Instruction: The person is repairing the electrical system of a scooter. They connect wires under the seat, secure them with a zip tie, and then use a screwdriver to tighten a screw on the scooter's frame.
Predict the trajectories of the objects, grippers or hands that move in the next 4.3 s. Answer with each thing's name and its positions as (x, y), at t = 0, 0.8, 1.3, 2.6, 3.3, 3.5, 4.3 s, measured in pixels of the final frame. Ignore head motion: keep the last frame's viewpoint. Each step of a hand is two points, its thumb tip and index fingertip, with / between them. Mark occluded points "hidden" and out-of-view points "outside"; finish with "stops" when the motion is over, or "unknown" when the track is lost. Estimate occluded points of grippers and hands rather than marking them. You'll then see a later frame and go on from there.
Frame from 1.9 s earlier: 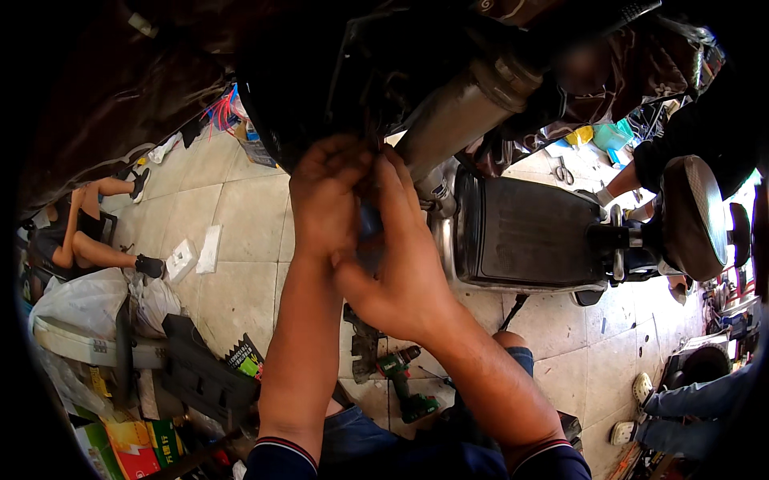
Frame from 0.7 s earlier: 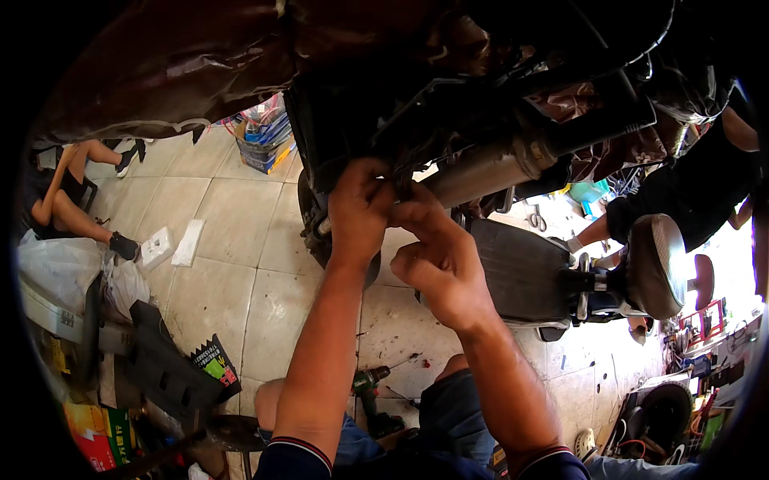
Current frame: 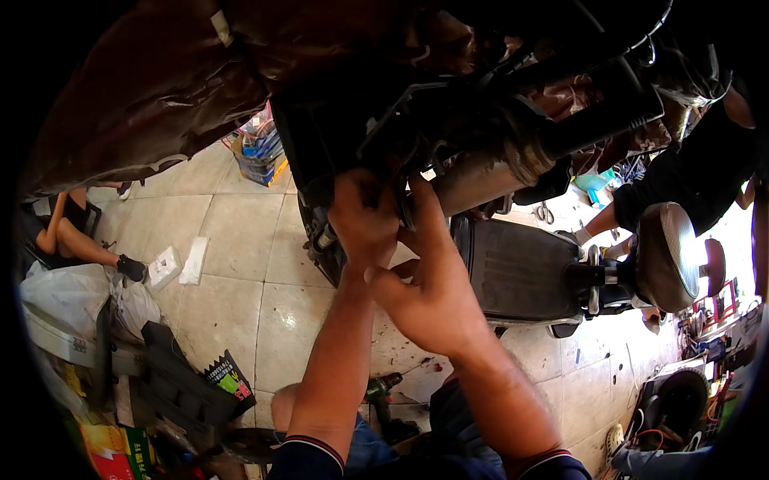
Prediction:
black wiring bundle: (401, 182) (402, 172) (395, 178) (396, 174) (403, 167) (399, 174) (416, 196)
left hand: (389, 181)/(372, 178) (384, 183)/(374, 176) (366, 195)/(372, 162) (373, 192)/(363, 157) (373, 186)/(370, 151) (385, 191)/(377, 166) (404, 183)/(395, 182)
right hand: (379, 272)/(418, 189) (379, 246)/(416, 173) (374, 266)/(412, 193) (372, 238)/(415, 178) (378, 239)/(421, 177) (387, 232)/(424, 169) (412, 235)/(418, 229)

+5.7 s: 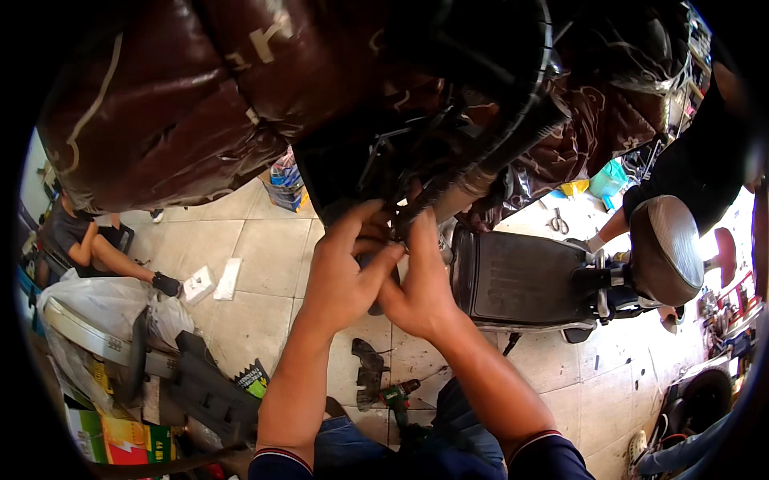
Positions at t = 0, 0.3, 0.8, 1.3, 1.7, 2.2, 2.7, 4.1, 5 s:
black wiring bundle: (400, 216) (399, 199) (397, 204) (388, 207) (406, 208) (414, 214) (412, 202) (404, 197) (408, 193)
left hand: (395, 250)/(384, 203) (396, 215)/(391, 176) (384, 212)/(397, 155) (378, 176)/(381, 164) (402, 140)/(395, 100) (372, 183)/(350, 155) (417, 237)/(407, 245) (401, 202)/(403, 207) (393, 205)/(390, 199)
right hand: (387, 268)/(418, 194) (382, 256)/(410, 188) (395, 288)/(416, 228) (392, 277)/(414, 210) (435, 263)/(439, 232) (443, 283)/(447, 264) (449, 306)/(451, 293) (374, 262)/(370, 199) (370, 227)/(404, 167)

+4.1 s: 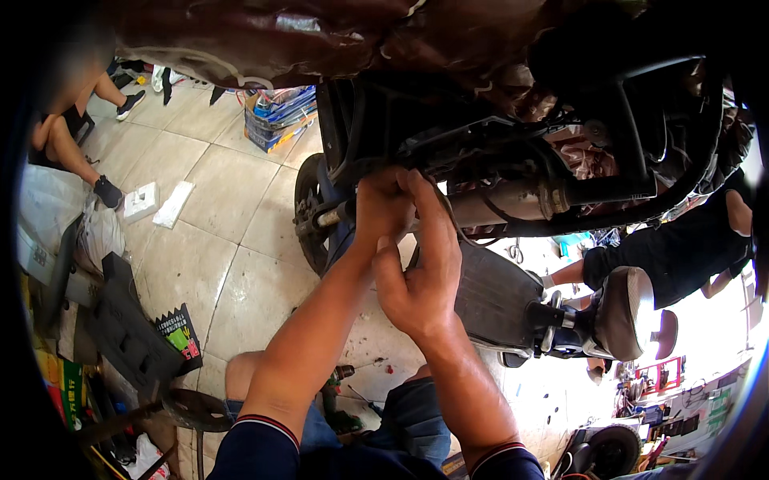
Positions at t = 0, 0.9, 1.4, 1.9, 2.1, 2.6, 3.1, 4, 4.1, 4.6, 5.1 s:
black plastic cover panel: (306, 348) (306, 348) (306, 348) (306, 348) (306, 348) (306, 348) (306, 348) (267, 322) (269, 314) (304, 309) (384, 300)
left hand: (423, 184)/(422, 190) (418, 184)/(417, 177) (430, 172)/(416, 171) (455, 187)/(446, 162) (478, 157)/(463, 131) (332, 257)/(320, 237) (285, 334)/(275, 306) (274, 355)/(237, 306) (282, 345)/(252, 310) (293, 341)/(317, 315) (364, 338)/(395, 322)
right hand: (398, 242)/(428, 172) (406, 201)/(462, 153) (416, 332)/(431, 294) (438, 362)/(442, 342) (432, 365)/(436, 345) (437, 362)/(437, 363) (333, 350)/(339, 345) (297, 312)/(294, 317) (298, 311)/(296, 316) (373, 340)/(372, 301) (438, 328)/(434, 291)

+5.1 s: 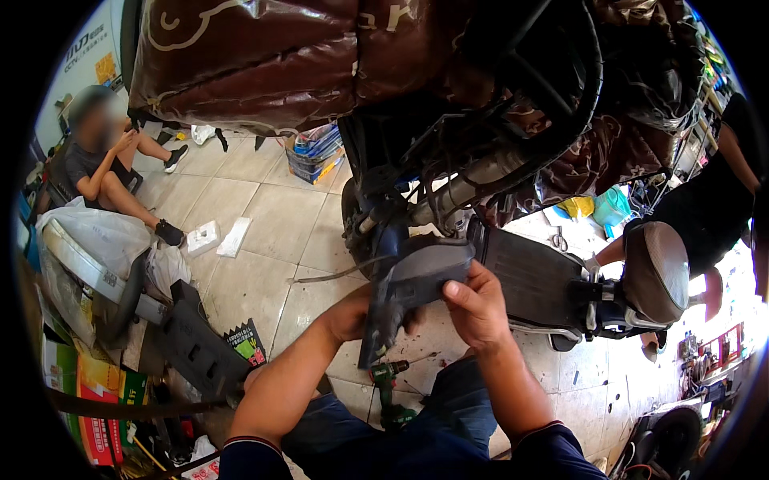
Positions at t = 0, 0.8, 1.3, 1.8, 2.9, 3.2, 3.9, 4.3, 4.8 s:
black plastic cover panel: (411, 278) (440, 227) (405, 230) (404, 238) (433, 169) (435, 164) (454, 161) (441, 198) (451, 165)
left hand: (390, 303)/(419, 293) (382, 291)/(363, 219) (377, 250)/(371, 216) (374, 260)/(368, 233) (408, 195)/(396, 176) (412, 187)/(401, 162) (424, 191)/(415, 166) (415, 213)/(410, 188) (426, 190)/(413, 175)
right hand: (445, 286)/(443, 260) (455, 256)/(476, 232) (450, 258)/(466, 231) (520, 181)/(518, 147) (541, 160)/(525, 128) (558, 196)/(562, 166) (525, 176)/(517, 144) (493, 153)/(483, 129) (528, 172)/(504, 136)

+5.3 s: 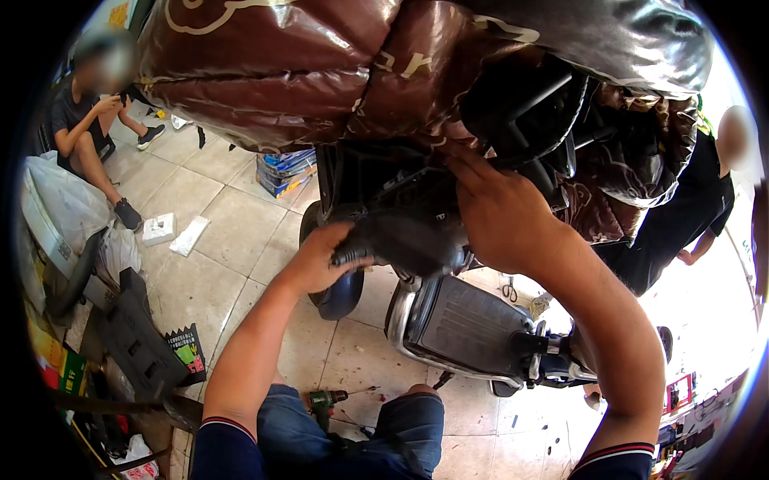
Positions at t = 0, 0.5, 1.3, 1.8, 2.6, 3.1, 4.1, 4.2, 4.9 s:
black plastic cover panel: (402, 242) (420, 275) (433, 274) (437, 282) (437, 269) (431, 260) (432, 236) stops
left hand: (373, 263)/(372, 235) (374, 270)/(386, 260) (381, 269)/(388, 258) (390, 270)/(397, 256) (388, 252)/(399, 238) (390, 244)/(406, 222) (359, 254)/(387, 223) (349, 244)/(360, 218) (405, 203)/(402, 198)
right hand: (475, 219)/(469, 183) (462, 190)/(459, 180) (450, 185)/(449, 174) (450, 188)/(452, 173) (441, 179)/(443, 165) (445, 292)/(465, 281) (456, 269)/(481, 247) stops

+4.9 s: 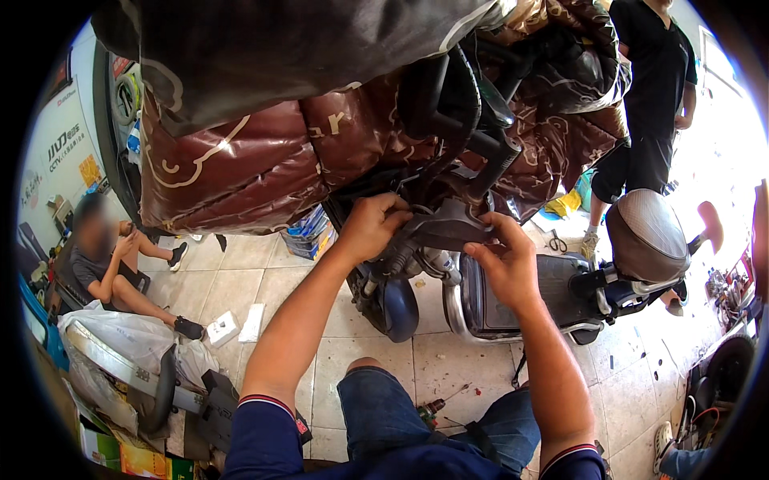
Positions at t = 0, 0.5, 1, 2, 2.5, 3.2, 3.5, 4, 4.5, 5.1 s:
black plastic cover panel: (435, 230) (432, 222) (430, 218) (425, 207) (426, 208) (403, 204) (419, 202) (395, 204) (440, 211) (445, 208)
scooter handlebar with brown quilted cover: (427, 96) (427, 96) (427, 96) (427, 96) (427, 96) (427, 96) (443, 79) (429, 74) (435, 113) (448, 112)
left hand: (406, 216)/(402, 213) (392, 222)/(385, 209) (410, 237)/(393, 206) (399, 224)/(377, 198) (400, 226)/(376, 201) (400, 219)/(379, 193) (401, 218)/(382, 194) (390, 203)/(369, 182) (422, 230)/(396, 205) (430, 232)/(404, 204)
right hand: (468, 248)/(480, 220) (461, 240)/(489, 214) (459, 236)/(486, 219) (460, 231)/(480, 197) (475, 231)/(492, 202) (434, 188)/(444, 178) (457, 171)/(524, 118) (415, 156)/(483, 94) (459, 171)/(512, 94) (466, 168)/(525, 117)

